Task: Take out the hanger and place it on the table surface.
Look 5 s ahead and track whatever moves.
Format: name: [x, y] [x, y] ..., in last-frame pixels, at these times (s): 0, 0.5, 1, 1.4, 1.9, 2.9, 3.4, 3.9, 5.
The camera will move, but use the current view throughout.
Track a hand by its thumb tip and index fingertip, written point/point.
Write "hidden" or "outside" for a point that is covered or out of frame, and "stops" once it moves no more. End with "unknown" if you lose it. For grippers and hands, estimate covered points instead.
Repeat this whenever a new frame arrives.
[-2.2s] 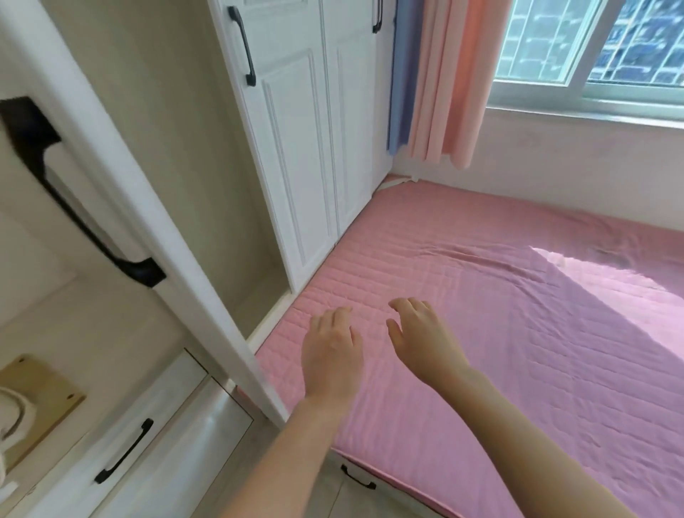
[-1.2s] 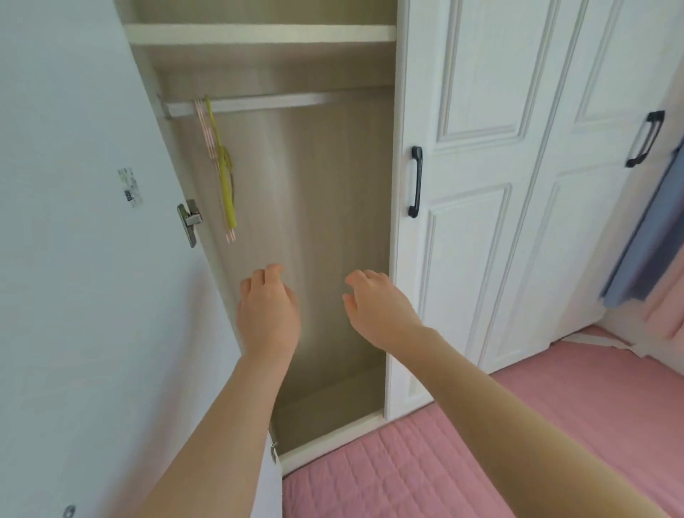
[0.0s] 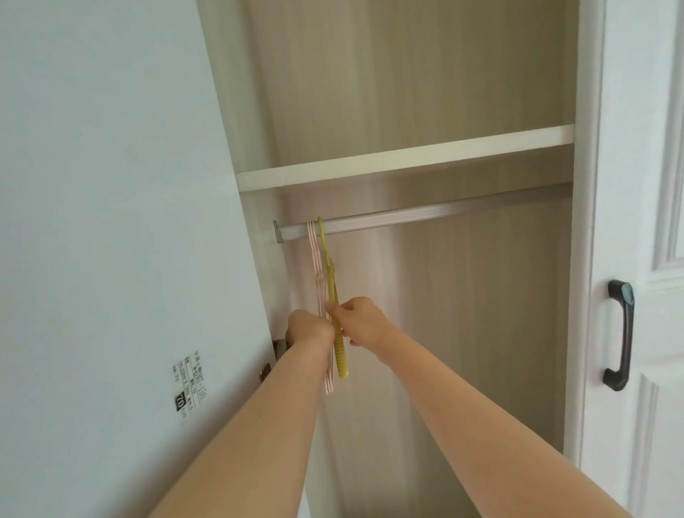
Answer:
bunch of pink and yellow hangers: [330, 299] [336, 295] [339, 290] [339, 283] [380, 326] hidden hidden hidden hidden
left hand: [316, 326]/[318, 324] [331, 324]/[333, 319] [339, 324]/[341, 316] [334, 318]/[338, 302] [366, 363]/[375, 346] unknown
right hand: [326, 302]/[335, 324] [345, 316]/[345, 321] [358, 308]/[355, 311] [369, 285]/[365, 292] [426, 335]/[428, 344] unknown

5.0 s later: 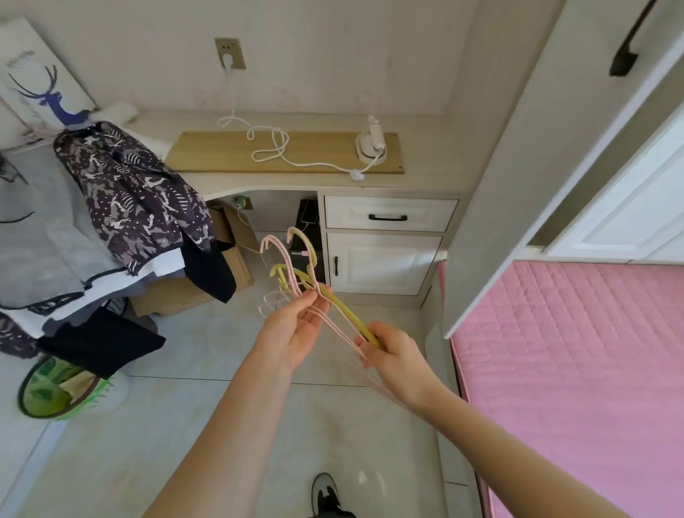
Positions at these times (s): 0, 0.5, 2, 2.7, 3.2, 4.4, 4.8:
bunch of pink and yellow hangers: [326, 301] [318, 265] [444, 131] [439, 141] [445, 134] [441, 100] [437, 120]
left hand: [319, 294]/[318, 286] [315, 260]/[315, 250] [439, 108]/[429, 126] [444, 98]/[449, 115] [458, 81]/[458, 104] [422, 86]/[426, 84] [411, 113]/[413, 115]
right hand: [364, 341]/[363, 353] [341, 296]/[333, 296] [453, 132]/[453, 126] [448, 146]/[446, 142] [455, 137]/[453, 131] [443, 125]/[435, 121] [439, 138]/[433, 141]

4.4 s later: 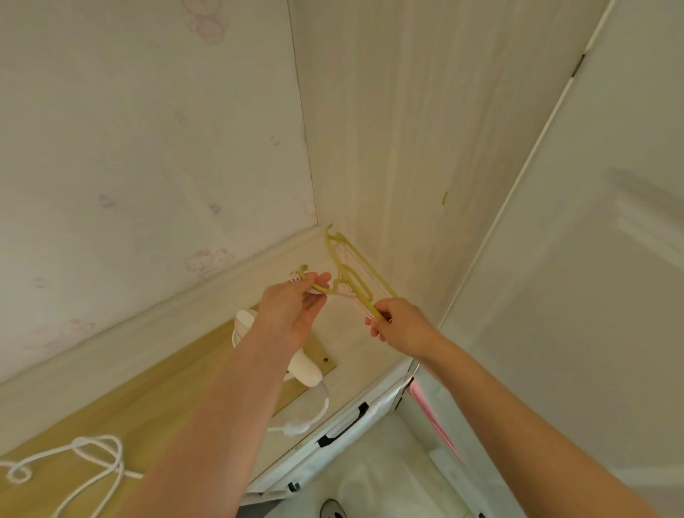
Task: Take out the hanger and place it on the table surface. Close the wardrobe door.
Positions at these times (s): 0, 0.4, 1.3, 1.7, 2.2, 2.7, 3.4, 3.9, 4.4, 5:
bunch of pink and yellow hangers: [355, 284] [345, 284] [338, 298] [345, 294] [344, 297] [343, 296] [348, 299] stops
left hand: [316, 282]/[323, 280] [304, 296]/[307, 292] [293, 320]/[294, 332] [304, 312]/[292, 318] [310, 325]/[293, 305] [334, 332]/[314, 306] [348, 340]/[343, 305] [388, 414]/[393, 381] outside/[542, 511] outside
right hand: [379, 318]/[369, 326] [366, 311]/[359, 317] [354, 327]/[350, 332] [362, 320]/[357, 320] [363, 321]/[355, 317] [358, 321]/[355, 315] [388, 338]/[389, 314] [462, 437]/[470, 398] outside outside

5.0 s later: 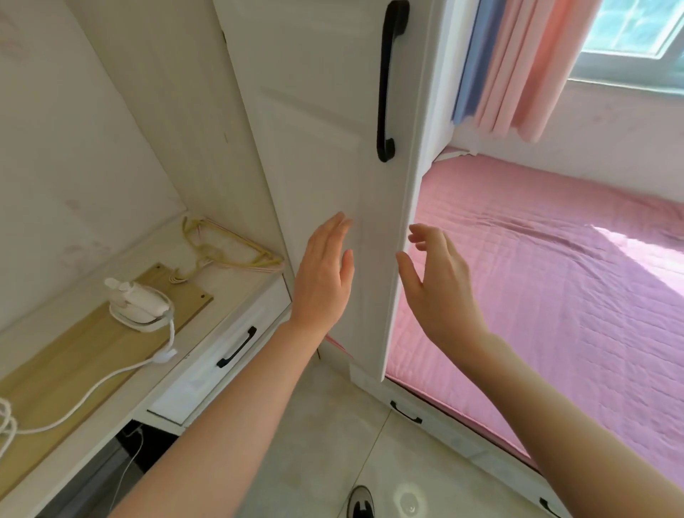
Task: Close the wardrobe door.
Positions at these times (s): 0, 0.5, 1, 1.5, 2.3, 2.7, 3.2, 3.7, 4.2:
white wardrobe door with black handle: [331, 139] [335, 115] [353, 96] [340, 85] [321, 68] [300, 63] [278, 64] [259, 63] [259, 61]
left hand: [346, 246]/[347, 218] [381, 222]/[362, 180] [408, 196]/[390, 160] [420, 170]/[402, 138] [365, 121]/[375, 86] [341, 112]/[342, 78] [328, 111]/[322, 79] [315, 115]/[313, 76] [313, 112]/[311, 76]
right hand: [402, 254]/[411, 229] [401, 206]/[406, 196] [435, 176]/[439, 167] [443, 146]/[442, 139] [425, 114]/[432, 95] [396, 110]/[409, 76] [350, 122]/[356, 77] [329, 120]/[339, 75] [324, 122]/[334, 79]

